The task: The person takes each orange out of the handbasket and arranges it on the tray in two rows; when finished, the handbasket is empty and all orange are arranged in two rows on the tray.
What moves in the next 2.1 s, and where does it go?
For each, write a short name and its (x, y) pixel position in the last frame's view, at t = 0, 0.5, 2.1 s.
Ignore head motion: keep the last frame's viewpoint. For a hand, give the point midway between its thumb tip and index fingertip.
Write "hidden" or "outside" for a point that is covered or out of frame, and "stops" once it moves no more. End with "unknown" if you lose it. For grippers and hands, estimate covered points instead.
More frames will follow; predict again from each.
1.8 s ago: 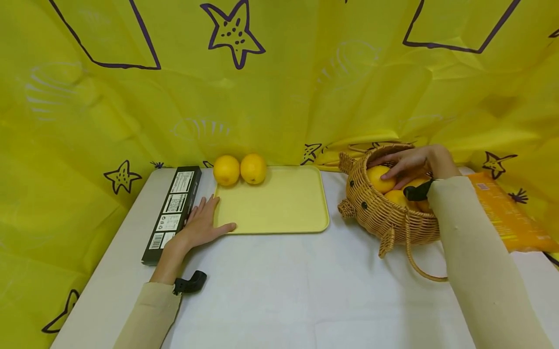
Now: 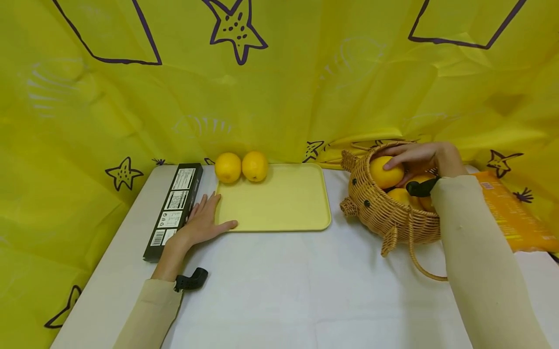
orange: (386, 172) (388, 169) (402, 111)
right hand: (382, 165) (382, 163) (412, 96)

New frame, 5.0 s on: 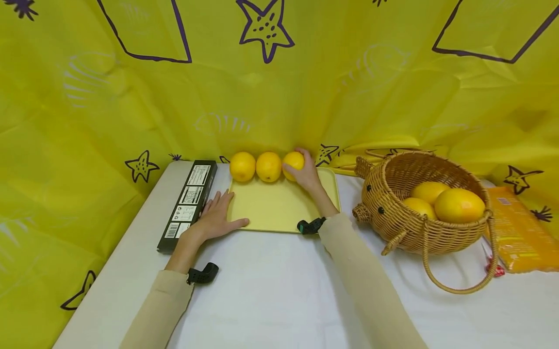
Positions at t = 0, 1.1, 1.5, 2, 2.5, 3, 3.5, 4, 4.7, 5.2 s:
right hand: (294, 157) (294, 160) (296, 161) (374, 191) (435, 170) (448, 167) (450, 174) (444, 177) (442, 200) (448, 204)

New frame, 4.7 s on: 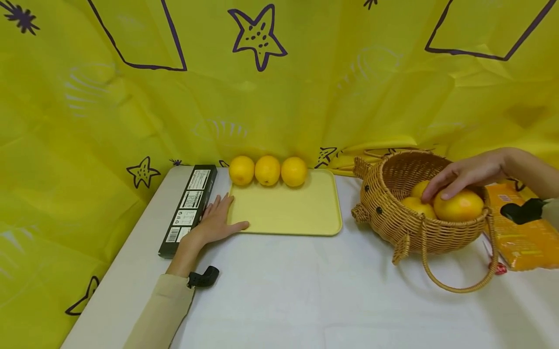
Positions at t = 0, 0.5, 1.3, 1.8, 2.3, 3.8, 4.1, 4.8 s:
orange: (459, 206) (459, 206) (421, 176) (412, 181) (427, 192) (342, 164) (326, 160) (315, 153)
right hand: (440, 199) (447, 203) (423, 162) (414, 167) (420, 182) (344, 159) (329, 151) (316, 143)

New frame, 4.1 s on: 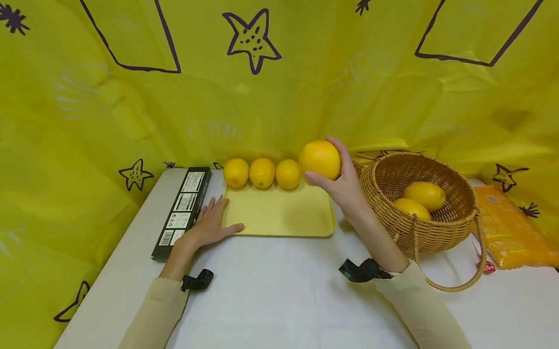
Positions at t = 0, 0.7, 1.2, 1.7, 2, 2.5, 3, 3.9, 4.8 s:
orange: (320, 162) (309, 155) (312, 162) (315, 165) (314, 170) (314, 170) (314, 172) stops
right hand: (322, 153) (310, 145) (315, 150) (318, 153) (316, 158) (314, 159) (313, 161) (369, 177) (403, 179)

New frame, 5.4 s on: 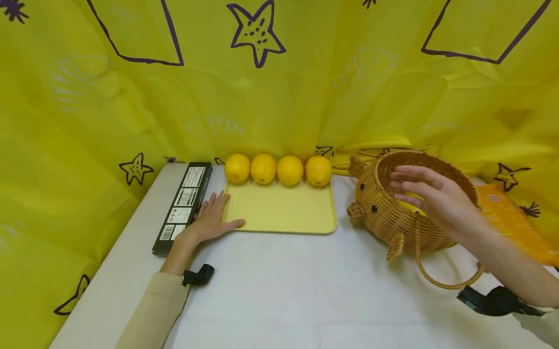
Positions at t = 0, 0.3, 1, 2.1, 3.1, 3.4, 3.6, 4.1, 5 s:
orange: hidden hidden hidden hidden hidden hidden hidden (397, 202) (411, 179)
right hand: (403, 178) (397, 178) (390, 175) (385, 201) (383, 203) (383, 203) (383, 203) (386, 194) (419, 164)

